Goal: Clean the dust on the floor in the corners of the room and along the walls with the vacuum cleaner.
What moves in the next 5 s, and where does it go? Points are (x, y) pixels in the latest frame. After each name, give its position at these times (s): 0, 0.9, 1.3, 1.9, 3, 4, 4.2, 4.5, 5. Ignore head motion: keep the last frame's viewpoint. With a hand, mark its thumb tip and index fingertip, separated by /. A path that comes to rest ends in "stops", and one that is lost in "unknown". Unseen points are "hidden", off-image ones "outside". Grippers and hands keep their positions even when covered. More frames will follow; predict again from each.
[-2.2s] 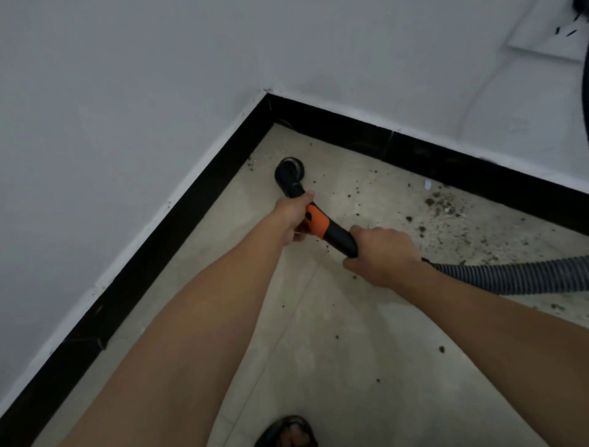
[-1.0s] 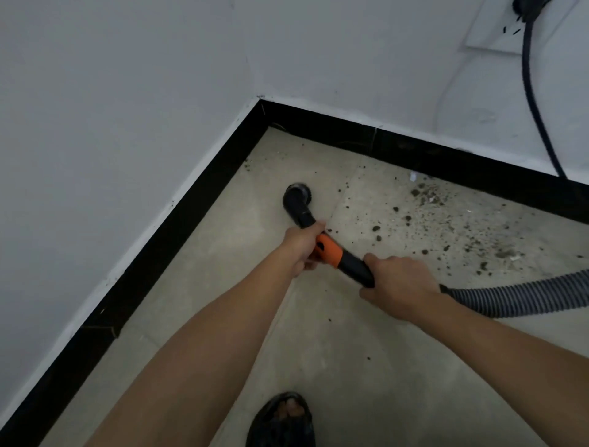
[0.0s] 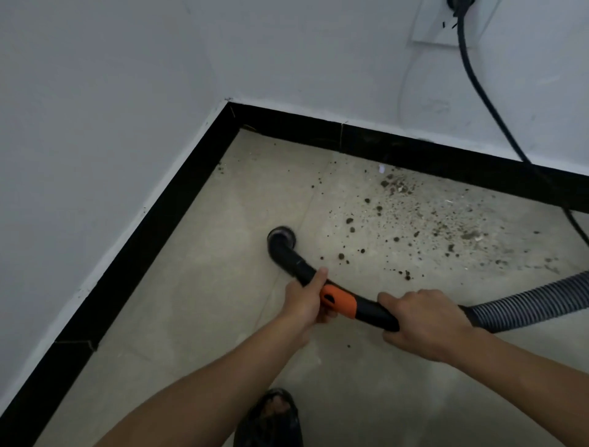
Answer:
black and orange vacuum wand with hose: (339, 300) (282, 226) (254, 216) (257, 170) (263, 201) (317, 210) (325, 204) (399, 228) (396, 227)
left hand: (328, 269)/(324, 286) (275, 200)/(271, 217) (241, 193)/(242, 207) (250, 146)/(251, 161) (261, 174)/(257, 189) (320, 182)/(315, 198) (328, 177)/(322, 193) (408, 199)/(394, 212) (404, 199)/(391, 210)
right hand: (377, 322)/(378, 301) (310, 249)/(315, 236) (283, 231)/(285, 218) (271, 196)/(277, 186) (277, 230)/(285, 221) (330, 244)/(341, 230) (336, 240)/(347, 228) (401, 266)/(417, 260) (404, 264)/(418, 257)

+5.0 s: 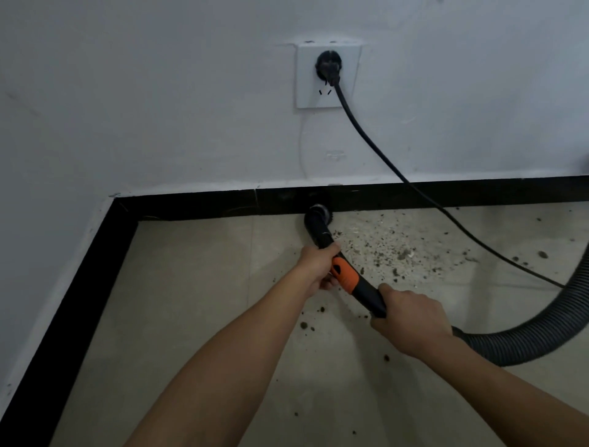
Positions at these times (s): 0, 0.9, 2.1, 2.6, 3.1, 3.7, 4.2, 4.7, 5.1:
black and orange vacuum wand with hose: (345, 274) (286, 380) (372, 397) (340, 368) (380, 280) (331, 404) (275, 418) (296, 263) (365, 290)
left hand: (341, 244)/(332, 257) (269, 339)/(272, 359) (357, 360)/(344, 373) (325, 330)/(318, 346) (374, 250)/(362, 263) (304, 368)/(304, 382) (251, 378)/(257, 393) (285, 235)/(281, 250) (356, 254)/(347, 272)
right hand: (369, 310)/(379, 297) (328, 407)/(330, 385) (433, 444)/(428, 424) (391, 406)/(391, 390) (415, 321)/(419, 308) (387, 435)/(380, 416) outside/(324, 425) (331, 290)/(332, 276) (397, 331)/(403, 319)

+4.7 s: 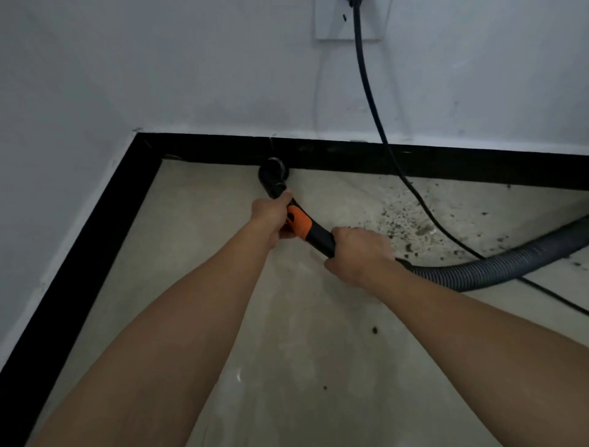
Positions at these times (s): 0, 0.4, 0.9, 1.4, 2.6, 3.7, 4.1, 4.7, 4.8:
black and orange vacuum wand with hose: (299, 221) (365, 261) (334, 425) outside (401, 313) (347, 302) outside (448, 435) (444, 406)
left hand: (293, 191)/(288, 206) (364, 222)/(354, 239) (319, 378)/(315, 394) outside (392, 275)/(379, 286) (339, 263)/(333, 278) (384, 421)/(380, 432) (429, 379)/(417, 390) (427, 355)/(418, 365)
right hand: (330, 255)/(334, 241) (388, 308)/(398, 297) outside/(387, 445) outside (446, 359)/(448, 343) (384, 352)/(386, 335) outside outside outside/(493, 440)

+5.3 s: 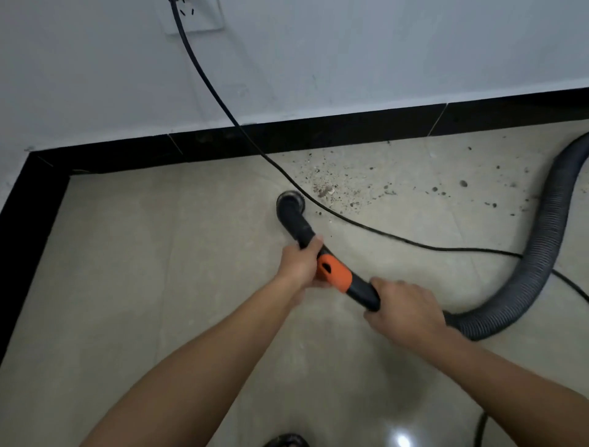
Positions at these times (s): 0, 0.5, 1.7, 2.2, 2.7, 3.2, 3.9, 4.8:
black and orange vacuum wand with hose: (335, 273) (316, 214) (389, 329) (365, 271) (364, 232) (359, 205) (402, 297) (373, 273)
left hand: (322, 238)/(320, 251) (307, 184)/(306, 198) (368, 289)/(367, 303) (355, 235)/(350, 250) (357, 197)/(349, 212) (353, 171)/(347, 187) (396, 251)/(392, 270) (364, 232)/(359, 250)
right hand: (367, 303)/(370, 291) (341, 246)/(345, 236) (425, 361)/(429, 348) (399, 313)/(401, 303) (392, 268)/(396, 261) (381, 240)/(388, 233) (425, 335)/(439, 328) (399, 308)/(405, 299)

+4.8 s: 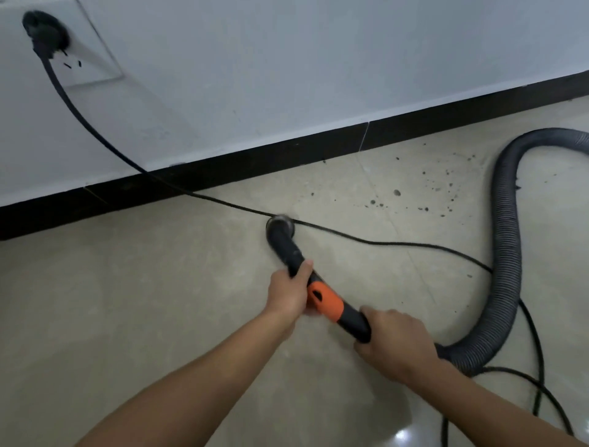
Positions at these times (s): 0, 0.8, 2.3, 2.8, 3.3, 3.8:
black and orange vacuum wand with hose: (326, 300) (324, 259) (400, 272) (419, 235) (387, 280) (443, 275)
left hand: (311, 260)/(310, 278) (315, 221)/(313, 238) (405, 236)/(396, 254) (425, 206)/(413, 217) (385, 246)/(376, 261) (449, 242)/(436, 256)
right hand: (354, 332)/(359, 321) (346, 297)/(351, 291) (399, 318)/(411, 313) (422, 280)/(434, 276) (410, 322)/(419, 315) (452, 325)/(461, 320)

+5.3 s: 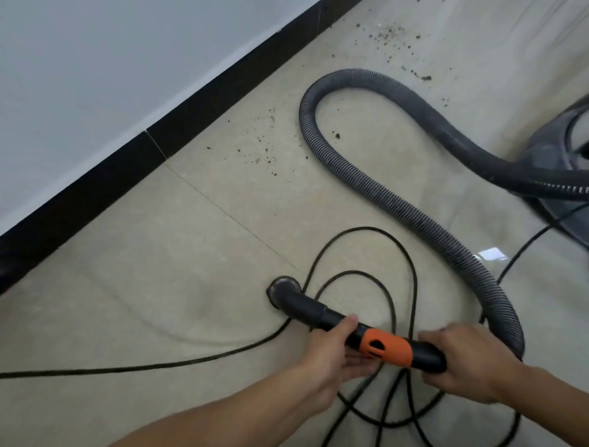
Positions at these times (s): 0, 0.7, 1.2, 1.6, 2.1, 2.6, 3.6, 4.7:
black and orange vacuum wand with hose: (385, 347) (435, 326) (394, 268) (373, 251) (318, 194) (296, 141) (286, 176) (247, 191)
left hand: (359, 321)/(362, 338) (427, 284)/(417, 306) (385, 232)/(376, 246) (363, 223)/(357, 241) (307, 170)/(303, 186) (289, 121)/(285, 137) (274, 155)/(274, 168) (234, 172)/(237, 185)
right hand: (424, 372)/(428, 353) (457, 370)/(472, 368) (418, 307)/(426, 304) (400, 281)/(404, 277) (344, 219)/(345, 214) (315, 170)/(320, 165) (311, 201)/(316, 195) (277, 211)/(279, 203)

